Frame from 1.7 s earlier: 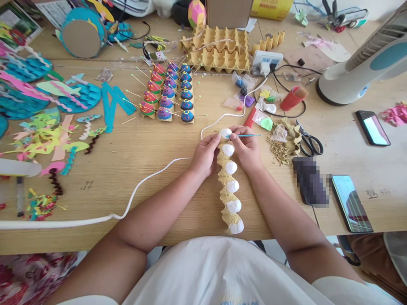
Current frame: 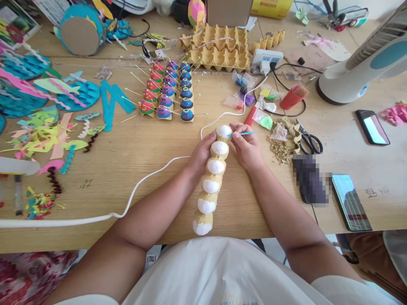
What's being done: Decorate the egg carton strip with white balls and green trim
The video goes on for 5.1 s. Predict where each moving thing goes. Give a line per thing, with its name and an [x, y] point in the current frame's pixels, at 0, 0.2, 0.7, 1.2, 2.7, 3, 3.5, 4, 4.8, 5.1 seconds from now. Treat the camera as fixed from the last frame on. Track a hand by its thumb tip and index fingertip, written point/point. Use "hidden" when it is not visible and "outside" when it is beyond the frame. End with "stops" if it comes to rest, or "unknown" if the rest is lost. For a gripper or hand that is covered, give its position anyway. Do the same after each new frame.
left hand: [210, 125]/[224, 132] [214, 123]/[224, 135] [221, 127]/[224, 138] [225, 132]/[225, 141] [222, 127]/[224, 140] [221, 128]/[223, 141] [219, 127]/[222, 140] [218, 126]/[223, 140] stops

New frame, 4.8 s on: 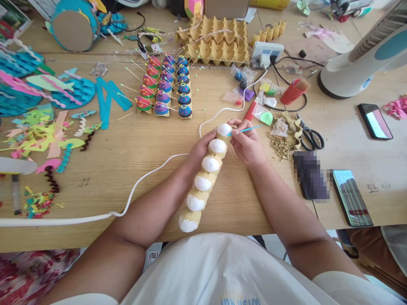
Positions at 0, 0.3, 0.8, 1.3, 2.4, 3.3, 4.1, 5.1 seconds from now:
egg carton strip with white clay balls: [207, 175] [208, 175] [209, 176] [211, 175] [214, 176] [215, 175] [214, 174] [215, 170]
left hand: [215, 123]/[223, 136] [214, 121]/[222, 136] [218, 123]/[222, 137] [216, 122]/[223, 133] [224, 126]/[224, 133] [223, 125]/[223, 133] [218, 125]/[223, 129] [210, 119]/[218, 123]
right hand: [233, 130]/[239, 132] [233, 129]/[239, 132] [234, 129]/[239, 131] [233, 128]/[238, 131] [234, 125]/[240, 130] [239, 123]/[243, 130] [234, 127]/[239, 130] [232, 131]/[232, 125]

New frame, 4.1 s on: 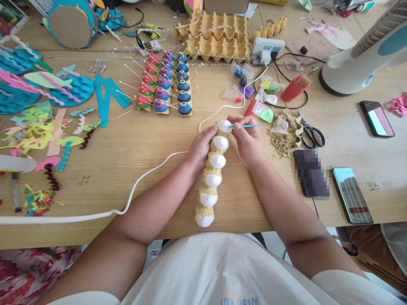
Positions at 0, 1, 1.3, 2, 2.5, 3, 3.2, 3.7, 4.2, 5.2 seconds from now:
egg carton strip with white clay balls: [214, 172] [215, 167] [215, 167] [222, 170] [220, 171] [219, 171] [220, 170] [226, 170] stops
thin blue sculpting tool: [244, 126] [240, 131] [234, 130] hidden hidden hidden hidden hidden hidden hidden
left hand: [218, 122]/[224, 126] [210, 117]/[218, 121] [211, 117]/[217, 122] [219, 121]/[223, 124] [217, 116]/[222, 126] [218, 116]/[222, 125] [215, 114]/[226, 123] [217, 116]/[226, 124] [219, 116]/[226, 126] [224, 120]/[223, 126]
right hand: [235, 124]/[239, 127] [232, 129]/[232, 123] [225, 134]/[228, 123] [232, 124]/[228, 130] [224, 128]/[226, 133] [222, 127]/[226, 132] [225, 126]/[228, 132] [229, 121]/[224, 127] [229, 121]/[224, 127] [228, 126]/[228, 130]

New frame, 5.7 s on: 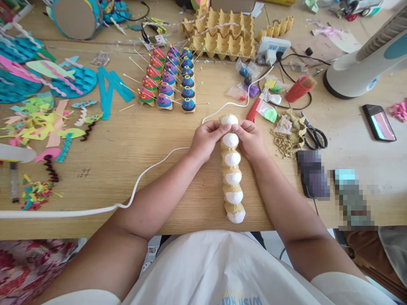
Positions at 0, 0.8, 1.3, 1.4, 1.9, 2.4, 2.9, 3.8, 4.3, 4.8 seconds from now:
egg carton strip with white clay balls: [231, 168] [236, 172] [236, 172] [236, 173] [235, 173] [236, 171] [242, 174] [238, 167] [236, 168] [231, 170]
left hand: [231, 123]/[225, 128] [223, 115]/[227, 124] [221, 117]/[224, 124] [220, 116]/[224, 124] [219, 116]/[223, 124] [219, 114]/[226, 123] [224, 116]/[231, 128] [233, 125]/[228, 126] [231, 123]/[225, 129] [226, 114]/[226, 126]

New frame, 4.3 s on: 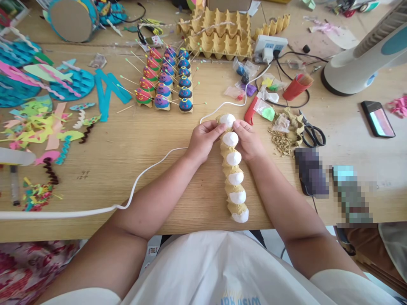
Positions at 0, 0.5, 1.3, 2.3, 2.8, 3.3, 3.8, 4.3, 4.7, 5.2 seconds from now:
egg carton strip with white clay balls: [233, 168] [229, 170] [227, 160] [226, 149] stops
left hand: [228, 122]/[222, 128] [222, 114]/[223, 126] [214, 117]/[215, 117] [213, 133]/[212, 116] [212, 133]/[211, 117] [217, 132]/[213, 118] [212, 121]/[211, 114] [206, 118]/[208, 113] [203, 113]/[207, 112] [208, 114]/[210, 113]
right hand: [233, 118]/[233, 128] [226, 123]/[229, 131] [232, 120]/[230, 119] [241, 134]/[234, 131] [249, 130]/[247, 129] [246, 132]/[240, 131] [240, 134]/[231, 131] [240, 133]/[231, 126] [259, 120]/[258, 112] [261, 115]/[271, 111]

